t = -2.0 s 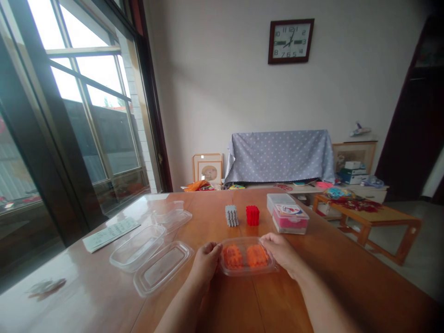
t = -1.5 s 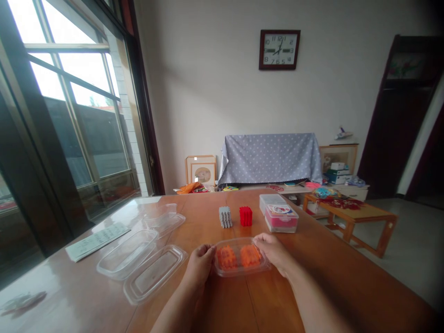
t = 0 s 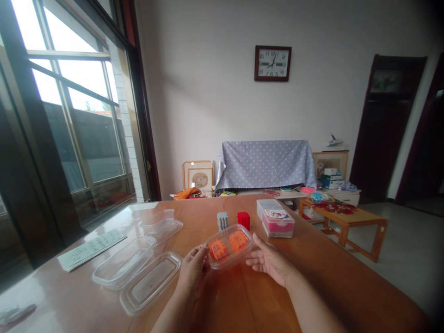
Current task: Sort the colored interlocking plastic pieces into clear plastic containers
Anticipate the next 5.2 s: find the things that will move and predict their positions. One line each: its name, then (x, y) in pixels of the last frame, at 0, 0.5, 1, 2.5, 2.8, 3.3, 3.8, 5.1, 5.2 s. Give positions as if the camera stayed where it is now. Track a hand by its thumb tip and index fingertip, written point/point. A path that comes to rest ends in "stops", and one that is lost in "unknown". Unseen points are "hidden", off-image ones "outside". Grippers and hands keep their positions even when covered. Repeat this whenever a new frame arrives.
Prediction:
clear lidded container of orange pieces: (228, 246) (231, 243) (260, 218) (279, 211) stops
clear plastic lid: (151, 281) (151, 281) (151, 281) (151, 281) (151, 281) (151, 281) (151, 281) (193, 256) (191, 251)
right hand: (255, 236)/(248, 245) (251, 241)/(247, 244) (276, 223)/(275, 226) (282, 221)/(282, 225) (254, 229)/(255, 236) (244, 241)/(248, 253) stops

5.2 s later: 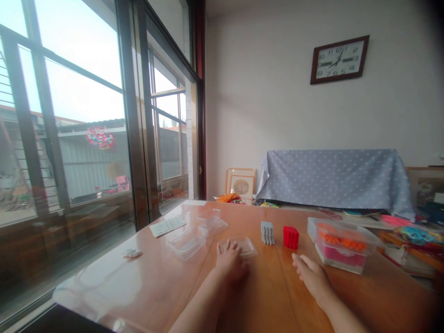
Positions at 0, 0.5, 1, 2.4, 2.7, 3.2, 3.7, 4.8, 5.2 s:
clear plastic lid: (237, 248) (236, 249) hidden (238, 245) (232, 241) stops
open clear plastic container: (187, 243) (189, 243) (237, 241) (287, 271) (292, 274) (293, 273) (293, 273) (295, 270) (298, 271)
left hand: (250, 267)/(244, 256) (214, 246)/(207, 249) (255, 259)/(252, 252) (249, 261)/(253, 262) (247, 259)/(247, 262) (254, 259)/(255, 251) (267, 248)/(259, 228) (269, 245)/(267, 227) (265, 254)/(262, 232)
right hand: (294, 256)/(297, 269) (295, 258)/(297, 270) (295, 254)/(296, 266) (305, 260)/(301, 258) (306, 260)/(305, 263) (307, 254)/(315, 267) (305, 260)/(305, 263) (308, 257)/(309, 263) (312, 260)/(312, 264)

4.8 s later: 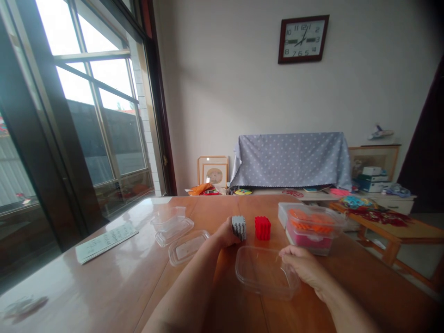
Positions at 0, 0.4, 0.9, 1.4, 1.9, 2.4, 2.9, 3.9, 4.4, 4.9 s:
open clear plastic container: (267, 271) (270, 272) (266, 280) (262, 284) (260, 285) (260, 285) (262, 287) (259, 283) stops
stack of gray interlocking pieces: (239, 228) (234, 240) (218, 275) (213, 289) (212, 289) (212, 289) (213, 286) (222, 303) stops
left hand: (240, 244)/(237, 222) (234, 258)/(232, 231) (217, 302)/(217, 252) (212, 315)/(217, 271) (213, 314)/(216, 272) (213, 316)/(215, 277) (214, 312)/(216, 275) (209, 277)/(207, 251) (210, 290)/(218, 260) unknown
right hand: (281, 255)/(282, 260) (285, 257)/(285, 261) (281, 264)/(283, 267) (276, 269)/(275, 269) (272, 265)/(274, 270) (273, 267)/(274, 267) (275, 259)/(280, 269) (279, 251)/(283, 261) stops

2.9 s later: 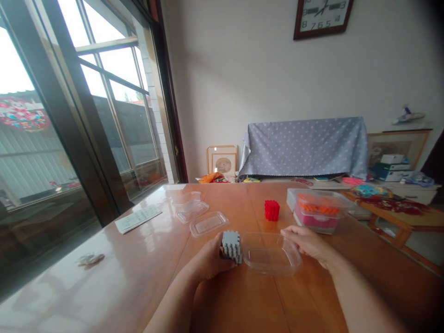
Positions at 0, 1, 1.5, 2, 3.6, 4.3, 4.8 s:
stack of gray interlocking pieces: (232, 247) (251, 255) stops
left hand: (232, 267)/(232, 242) (229, 240)/(225, 222) (229, 250)/(235, 229) unknown

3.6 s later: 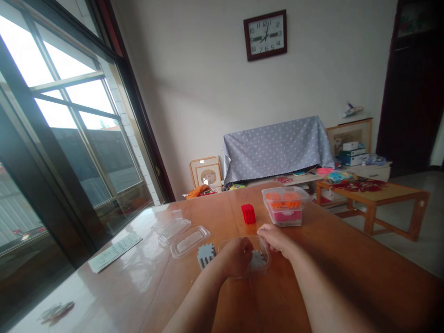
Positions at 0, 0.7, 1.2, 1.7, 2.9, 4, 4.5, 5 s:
gray interlocking piece: hidden hidden (221, 245) (237, 259) (233, 265) stops
gray interlocking piece: hidden hidden hidden hidden hidden (230, 245) (254, 255) (256, 260)

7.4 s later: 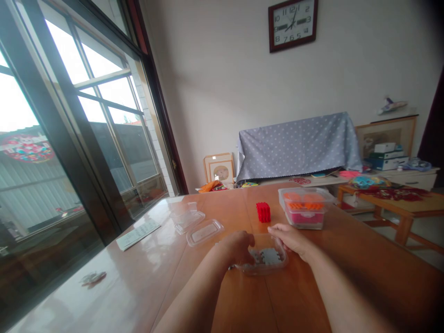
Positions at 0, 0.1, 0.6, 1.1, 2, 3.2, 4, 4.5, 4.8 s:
gray interlocking piece: hidden hidden hidden hidden (241, 239) (271, 254) stops
gray interlocking piece: hidden hidden hidden hidden hidden hidden (226, 249) (241, 242) (250, 252)
left hand: (253, 265)/(255, 249) (250, 259)/(255, 249) (250, 257)/(256, 258) (227, 243)/(231, 238) (248, 247)/(245, 237) (263, 246)/(266, 246) (225, 259)/(228, 242) (247, 252)/(246, 239) (256, 264)/(254, 250)

